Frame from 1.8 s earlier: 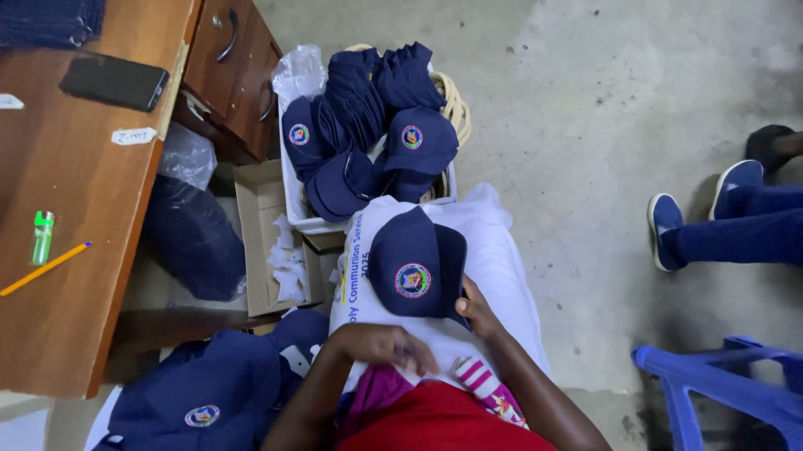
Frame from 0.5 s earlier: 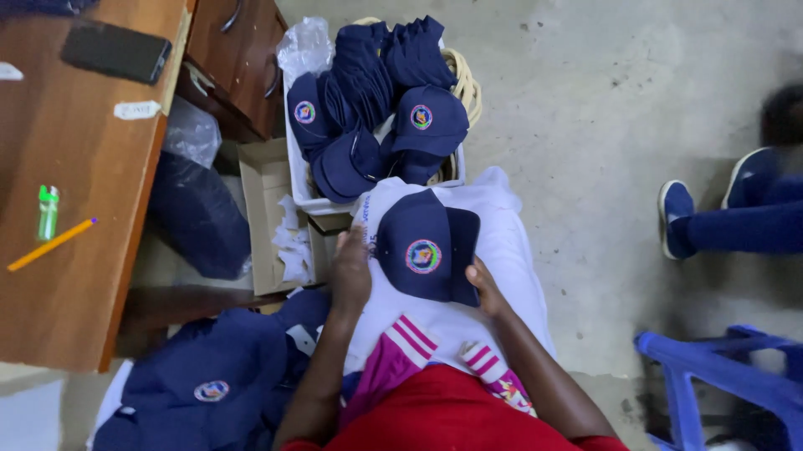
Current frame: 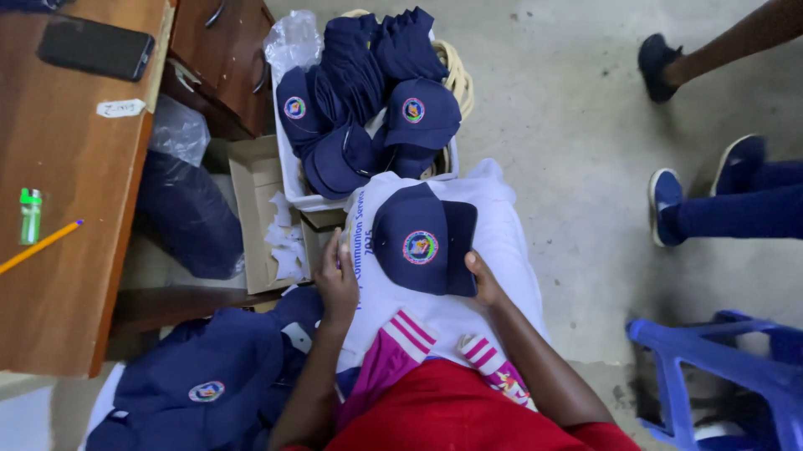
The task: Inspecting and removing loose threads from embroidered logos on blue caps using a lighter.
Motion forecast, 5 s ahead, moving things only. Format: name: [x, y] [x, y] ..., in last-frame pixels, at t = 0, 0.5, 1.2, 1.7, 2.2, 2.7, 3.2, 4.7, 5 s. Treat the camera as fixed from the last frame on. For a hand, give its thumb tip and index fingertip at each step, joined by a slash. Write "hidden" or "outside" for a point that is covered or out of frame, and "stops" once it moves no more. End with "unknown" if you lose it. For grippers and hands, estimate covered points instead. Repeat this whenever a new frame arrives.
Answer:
left hand: [344, 246]/[336, 229] [410, 278]/[414, 255] [409, 278]/[417, 263] [408, 275]/[417, 264] [409, 265]/[417, 266] [407, 272]/[417, 268] [401, 265]/[401, 248] [420, 271]/[414, 244] [409, 271]/[409, 252]
right hand: [466, 252]/[442, 236] [463, 255]/[438, 233] [453, 260]/[433, 230] [458, 257]/[434, 232] [458, 258]/[434, 238] [458, 259]/[432, 236] [453, 283]/[436, 238] [448, 296]/[436, 243] [444, 294]/[436, 240]

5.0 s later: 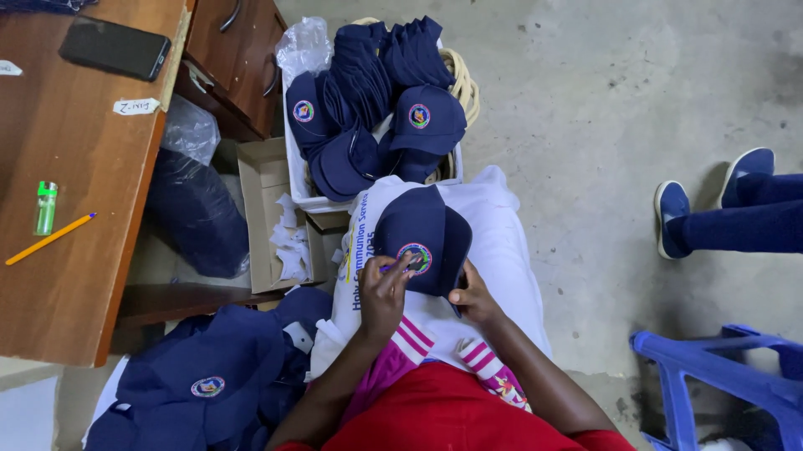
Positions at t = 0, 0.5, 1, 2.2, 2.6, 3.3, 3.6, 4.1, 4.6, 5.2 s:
navy cap with embroidered logo: [423, 241] [421, 238] [424, 238] [424, 238] [432, 238] [430, 241] [428, 234] [445, 232] [443, 233] [457, 228]
purple thread snips: [395, 264] [399, 265] [397, 264] [399, 270] [395, 271] [401, 273] [361, 277] [63, 294] [74, 299] [74, 299]
green lighter: [45, 208] [45, 208] [45, 208] [45, 208] [45, 208] [45, 208] [45, 208] [45, 208] [111, 166] [419, 276]
left hand: [411, 273]/[410, 254] [415, 267]/[416, 255] [403, 263]/[397, 246] [415, 270]/[416, 262] [415, 273]/[414, 259] [418, 275]/[418, 264] [385, 266]/[375, 247] [87, 280]/[57, 272] [107, 166]/[102, 163] [411, 249]/[432, 286]
right hand: [445, 296]/[438, 242] [444, 295]/[441, 242] [448, 294]/[442, 244] [447, 305]/[443, 249] [454, 298]/[451, 248] [452, 306]/[452, 250] [458, 289]/[457, 252] [473, 270]/[462, 223] [463, 291]/[466, 246] [438, 309]/[444, 272]

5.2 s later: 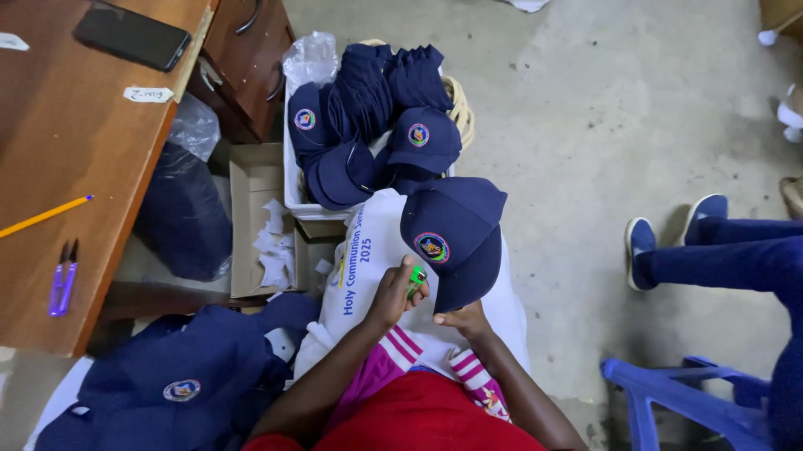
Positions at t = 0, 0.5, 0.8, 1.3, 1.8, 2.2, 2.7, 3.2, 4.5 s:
navy cap with embroidered logo: [453, 238] [449, 244] [452, 244] [451, 245] [453, 245] [454, 244] [450, 244] [453, 249] [429, 256]
purple thread snips: [63, 278] [63, 278] [63, 278] [63, 278] [63, 278] [63, 278] [63, 278] [63, 278] [388, 276]
green lighter: [414, 283] [421, 272] [427, 271] [413, 270] [401, 261] [407, 265] [425, 275] [228, 244] [28, 306]
left hand: [408, 256]/[425, 294] [417, 255]/[424, 287] [417, 253]/[424, 289] [406, 250]/[413, 283] [393, 243]/[403, 274] [399, 247]/[408, 279] [423, 258]/[426, 289] [238, 241]/[212, 223] [405, 287]/[399, 258]
right hand: [431, 316]/[439, 280] [425, 314]/[432, 277] [426, 314]/[431, 277] [429, 318]/[433, 279] [434, 319]/[435, 279] [438, 316]/[438, 276] [451, 310]/[446, 267] [486, 288]/[471, 264] [463, 272]/[445, 246]

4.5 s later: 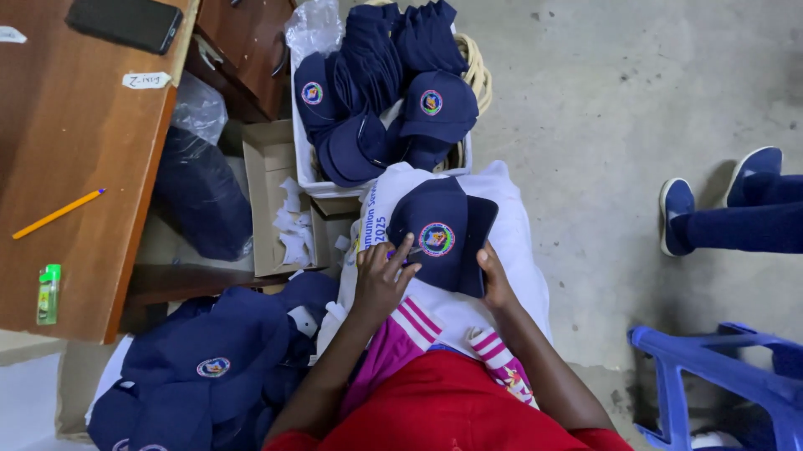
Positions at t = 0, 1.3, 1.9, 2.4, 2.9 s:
left hand: [419, 265]/[412, 236] [408, 256]/[404, 234] [414, 259]/[408, 237] [411, 258]/[409, 235] [406, 254]/[413, 236]

